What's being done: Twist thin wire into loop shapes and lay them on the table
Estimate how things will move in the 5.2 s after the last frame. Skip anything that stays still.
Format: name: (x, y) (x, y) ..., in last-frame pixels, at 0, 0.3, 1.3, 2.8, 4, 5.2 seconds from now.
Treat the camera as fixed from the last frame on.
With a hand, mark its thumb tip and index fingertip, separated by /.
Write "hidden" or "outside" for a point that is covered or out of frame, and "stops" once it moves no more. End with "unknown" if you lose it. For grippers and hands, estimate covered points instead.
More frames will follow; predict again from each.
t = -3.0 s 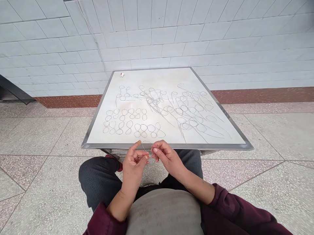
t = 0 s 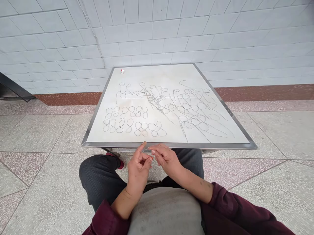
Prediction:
left hand: (152, 157)/(146, 143) (153, 158)/(145, 141) (154, 160)/(146, 143) (146, 154)/(139, 144) (148, 155)/(140, 142) (147, 153)/(139, 144)
right hand: (154, 151)/(147, 151) (154, 152)/(146, 149) (154, 153)/(146, 154) (148, 159)/(149, 157) (154, 155)/(152, 158) (153, 156)/(150, 160)

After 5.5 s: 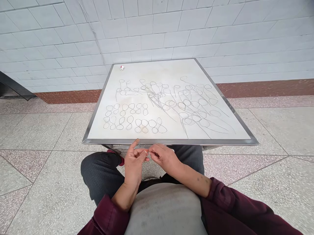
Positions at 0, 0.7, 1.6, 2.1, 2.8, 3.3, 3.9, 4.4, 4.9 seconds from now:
thin wire twisted into loops: (148, 151) (149, 151) (150, 149) (150, 151) (146, 152) (153, 111) (150, 108) stops
left hand: (147, 150)/(139, 140) (147, 150)/(139, 139) (150, 152)/(142, 139) (150, 154)/(142, 141) (148, 156)/(142, 144) (110, 153)/(107, 147) (99, 160)/(97, 156) stops
right hand: (152, 152)/(151, 155) (152, 153)/(151, 154) (151, 147)/(147, 147) (150, 147)/(150, 150) (147, 150)/(148, 152) (155, 110)/(155, 111) (150, 104)/(151, 104) (152, 105)/(152, 106) (158, 108)/(157, 109)

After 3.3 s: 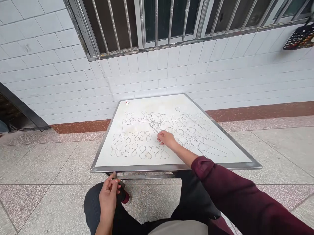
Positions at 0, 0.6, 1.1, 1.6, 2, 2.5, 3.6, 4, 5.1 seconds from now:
thin looped wire strand: hidden hidden hidden hidden hidden hidden (176, 137) (182, 138) (146, 176)
left hand: (118, 179)/(115, 174) (105, 189)/(103, 185) (107, 189)/(104, 185) (106, 189)/(104, 186) (107, 189)/(107, 185) (108, 188)/(107, 185) (122, 187)/(122, 182) (122, 181)/(121, 177) (139, 160)/(132, 150)
right hand: (158, 136)/(158, 137) (154, 131)/(155, 131) (156, 132)/(156, 133) (161, 134)/(160, 136) (169, 147)/(168, 148) (169, 148)/(167, 150) (178, 142)/(177, 143) (184, 137)/(180, 136) (154, 186)/(152, 187)

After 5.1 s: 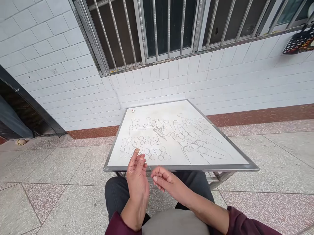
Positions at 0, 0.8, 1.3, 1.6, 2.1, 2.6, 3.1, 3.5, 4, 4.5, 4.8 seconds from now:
thin looped wire strand: (148, 170) (148, 168) (150, 165) (153, 172) (154, 172) (151, 175) (151, 176) (151, 174) (151, 174) (151, 172) (151, 171)
left hand: (142, 157)/(138, 151) (142, 157)/(136, 151) (146, 160)/(140, 152) (148, 166)/(142, 155) (150, 172)/(147, 160) (154, 177)/(148, 161) (154, 176)/(149, 163) (152, 173)/(149, 163) (153, 174)/(149, 163) (149, 172)/(146, 162) (150, 171)/(146, 162)
right hand: (154, 177)/(153, 179) (153, 173)/(150, 169) (161, 166)/(153, 164) (162, 162)/(159, 166) (160, 164)/(154, 158) (160, 176)/(147, 174) (158, 176)/(150, 174) (156, 174)/(149, 172) (154, 170)/(154, 173) (152, 165)/(152, 171) (153, 164)/(152, 170)

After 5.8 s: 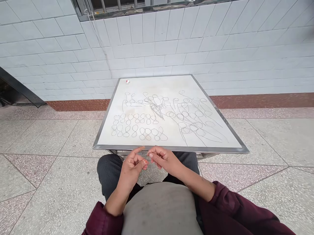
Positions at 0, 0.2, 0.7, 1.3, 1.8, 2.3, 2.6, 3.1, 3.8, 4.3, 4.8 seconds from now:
thin looped wire strand: (147, 157) (147, 158) (144, 152) (143, 154) (141, 153) (143, 153) (144, 153) (144, 157) (145, 159) (142, 157) (140, 157)
left hand: (148, 160)/(145, 148) (147, 161)/(145, 148) (143, 156)/(134, 140) (137, 154)/(133, 145) (136, 155)/(131, 146) (142, 159)/(137, 148) (140, 157)/(136, 147) (142, 160)/(138, 149) (147, 164)/(141, 150) (144, 159)/(139, 149) (143, 159)/(137, 149)
right hand: (149, 155)/(148, 157) (151, 157)/(147, 157) (152, 149)/(152, 149) (147, 154)/(148, 155) (145, 154)/(144, 150) (145, 150)/(143, 149) (146, 150)/(144, 148) (145, 153)/(141, 154) (145, 156)/(143, 156) (144, 155)/(142, 157) (143, 153)/(139, 156)

